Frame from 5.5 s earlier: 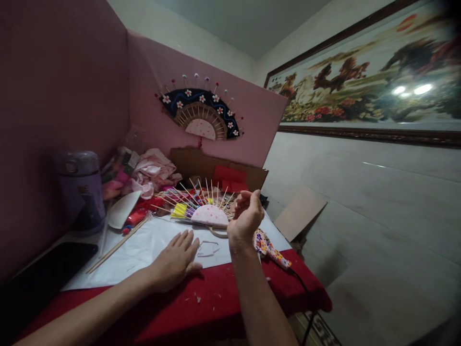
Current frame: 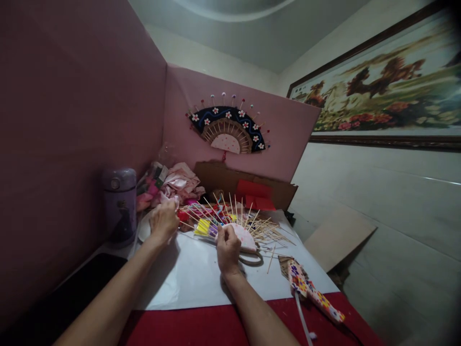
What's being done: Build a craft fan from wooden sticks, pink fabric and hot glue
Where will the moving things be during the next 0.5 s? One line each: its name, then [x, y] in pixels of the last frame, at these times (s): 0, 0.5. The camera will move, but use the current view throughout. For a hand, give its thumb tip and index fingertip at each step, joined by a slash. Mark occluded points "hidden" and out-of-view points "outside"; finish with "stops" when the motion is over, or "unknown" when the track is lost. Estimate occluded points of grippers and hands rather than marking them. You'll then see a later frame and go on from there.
left hand: [173, 212]/[177, 209] [163, 214]/[167, 214]

